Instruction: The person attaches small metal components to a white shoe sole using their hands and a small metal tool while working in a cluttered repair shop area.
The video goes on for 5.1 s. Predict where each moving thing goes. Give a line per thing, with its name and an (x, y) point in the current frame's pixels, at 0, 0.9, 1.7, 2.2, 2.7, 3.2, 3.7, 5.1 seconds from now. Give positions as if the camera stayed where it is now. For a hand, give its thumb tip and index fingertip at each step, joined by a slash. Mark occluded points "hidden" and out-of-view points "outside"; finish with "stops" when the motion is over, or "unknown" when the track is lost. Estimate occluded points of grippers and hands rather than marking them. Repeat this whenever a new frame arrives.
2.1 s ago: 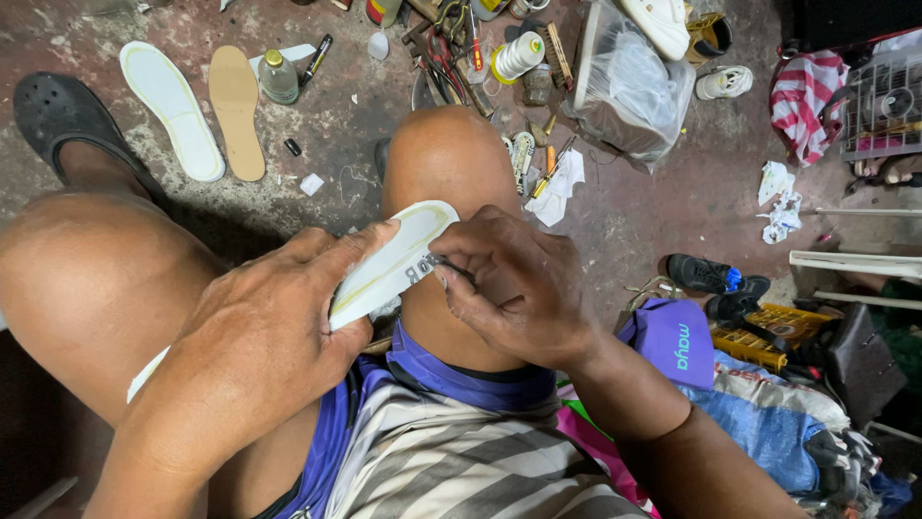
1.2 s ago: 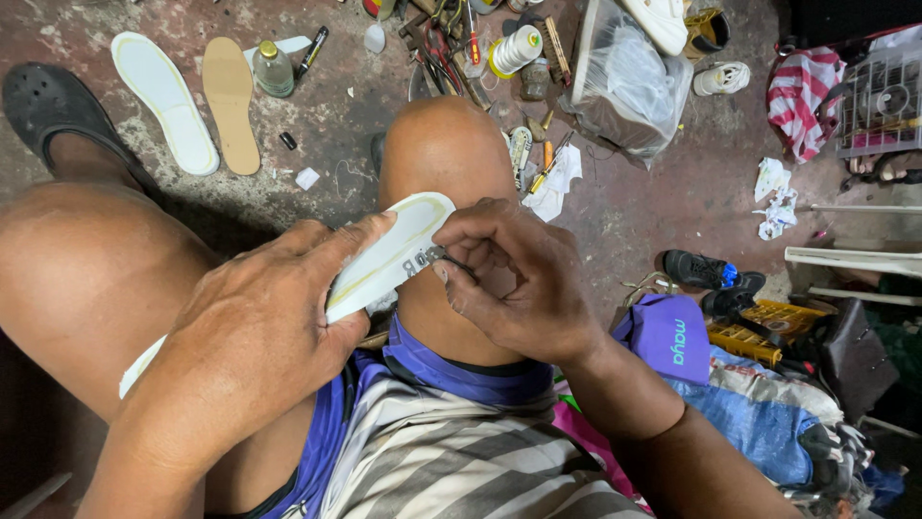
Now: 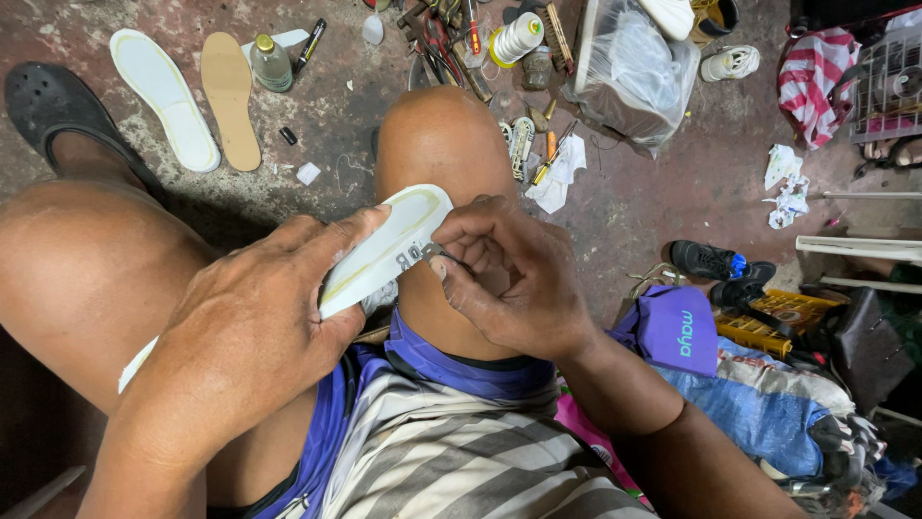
right hand: (442, 263)/(448, 236) (449, 263)/(466, 243) (432, 265)/(450, 241) (431, 260)/(449, 235) (428, 266)/(444, 239) (427, 261)/(444, 233) (432, 264)/(443, 229) (429, 260)/(443, 242)

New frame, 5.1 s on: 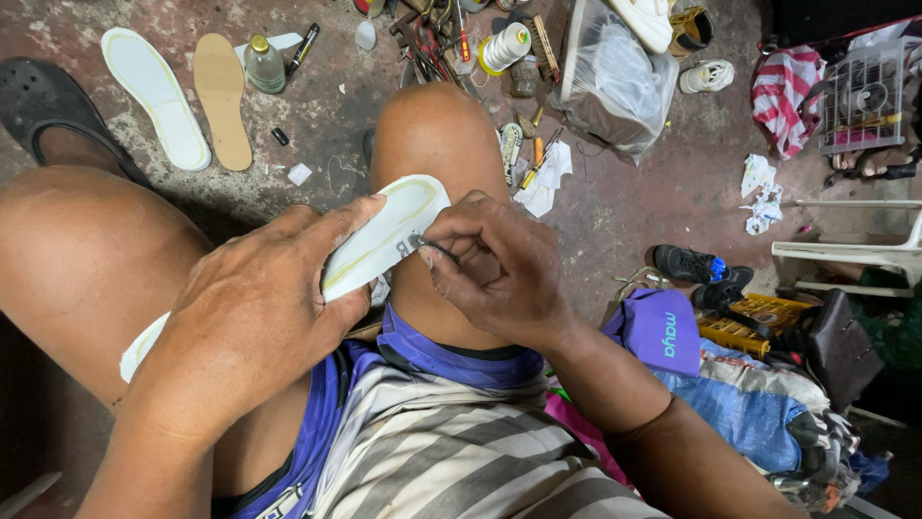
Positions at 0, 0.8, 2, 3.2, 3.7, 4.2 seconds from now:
small thin metal tool: (439, 249) (433, 250) (447, 243) (467, 236) (461, 242) (449, 247)
right hand: (425, 251)/(439, 232) (428, 257)/(431, 235) (435, 253)/(445, 226) (465, 250)/(481, 220) (453, 250)/(459, 219) (441, 255)/(446, 221)

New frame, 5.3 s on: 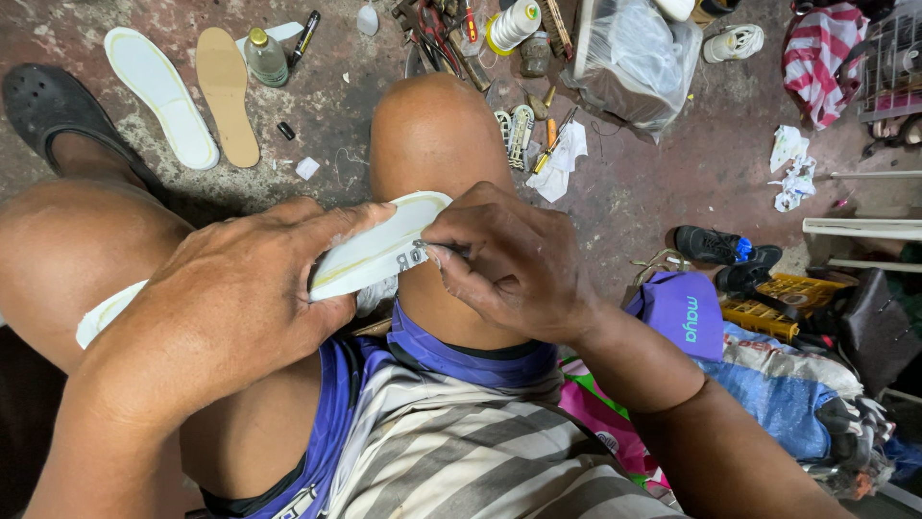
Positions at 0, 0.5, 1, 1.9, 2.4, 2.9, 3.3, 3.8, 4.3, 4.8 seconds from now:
white shoe sole with metal letters: (364, 252) (364, 251) (364, 249) (357, 245) (351, 245) (349, 244) (350, 242) stops
small thin metal tool: (442, 247) (443, 245) (443, 245) (446, 240) (431, 229) (425, 224) (423, 223) (416, 226) (411, 220) (412, 220)
left hand: (342, 305)/(371, 205) (345, 304)/(370, 203) (344, 299)/(368, 199) (335, 292)/(371, 200) (321, 292)/(358, 206) (328, 283)/(361, 205) (330, 285)/(364, 202) (335, 282)/(362, 189) (333, 277)/(365, 191) (326, 279)/(354, 193)
right hand: (437, 256)/(435, 227) (441, 253)/(437, 223) (437, 251)/(431, 227) (441, 248)/(438, 219) (429, 238)/(416, 212) (431, 237)/(403, 207) (429, 237)/(401, 207) (425, 237)/(403, 218) (418, 232)/(392, 219) (425, 234)/(397, 218)

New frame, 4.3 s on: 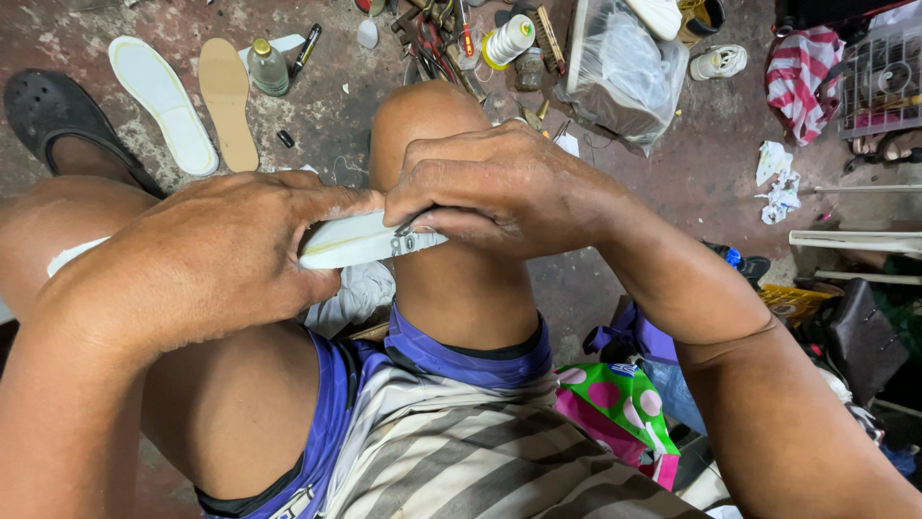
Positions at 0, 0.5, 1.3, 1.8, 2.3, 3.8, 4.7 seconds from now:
small thin metal tool: (413, 219) (414, 220) (415, 221) (415, 221) hidden (422, 212) (432, 208)
right hand: (420, 232)/(396, 218) (427, 234)/(400, 217) (424, 236)/(397, 220) (433, 236)/(403, 221) (441, 243)/(397, 236) (430, 231)/(394, 204) (428, 225)/(412, 204)

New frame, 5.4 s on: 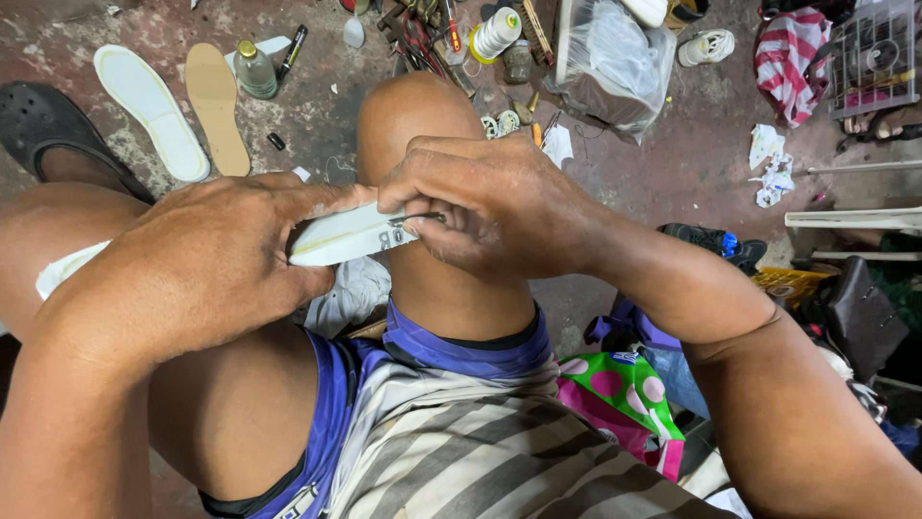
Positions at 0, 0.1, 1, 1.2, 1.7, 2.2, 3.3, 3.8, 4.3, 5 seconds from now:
white shoe sole with metal letters: (340, 235) (340, 236) (326, 197) (301, 192) (319, 165) (334, 167) (267, 67) (274, 65) (261, 51) (267, 68)
small thin metal tool: (418, 216) (423, 220) (347, 51) (307, 51) (338, 38) (385, 22) (401, 73) (367, 75) (341, 21) (337, 55)
left hand: (323, 277)/(342, 192) (319, 275)/(343, 195) (348, 243)/(321, 130) (335, 232)/(295, 109) (336, 232)/(284, 88) (361, 228)/(315, 98) (302, 131)/outside (304, 126)/outside (299, 118)/outside (302, 133)/outside
right hand: (420, 227)/(392, 205) (420, 228)/(389, 204) (346, 77)/(342, 14) (291, 74)/(286, 16) (328, 52)/(334, 11) (377, 42)/outside (403, 90)/(398, 71) (367, 101)/(371, 80) (330, 44)/(336, 21) (332, 70)/(335, 41)

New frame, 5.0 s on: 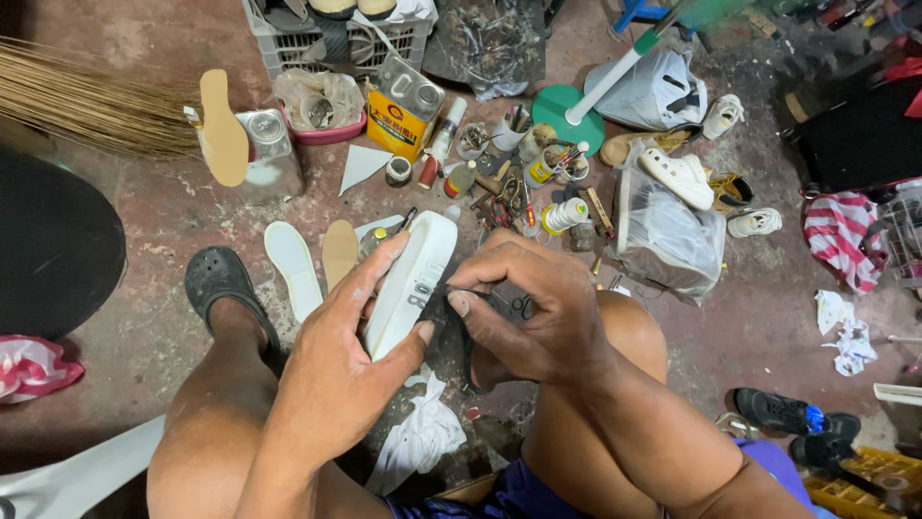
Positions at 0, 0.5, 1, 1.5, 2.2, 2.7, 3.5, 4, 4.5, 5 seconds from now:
white shoe sole with metal letters: (408, 287) (408, 291) (408, 294) (408, 297) (488, 350) (497, 356) stops
small thin metal tool: (462, 288) (461, 288) (454, 291) (456, 293) (569, 339) (552, 358) (544, 359) stops
left hand: (424, 333)/(399, 234) (425, 333)/(403, 235) (425, 338)/(402, 238) (425, 336)/(402, 240) (494, 397)/(504, 300) (493, 402)/(512, 315) (498, 402)/(511, 316) (493, 403)/(504, 318) (488, 402)/(502, 316) (488, 403)/(501, 311)
right hand: (457, 297)/(464, 280) (457, 297)/(456, 281) (448, 302)/(449, 282) (449, 302)/(447, 283) (562, 352)/(565, 338) (547, 370)/(552, 359) (540, 370)/(539, 356) stops

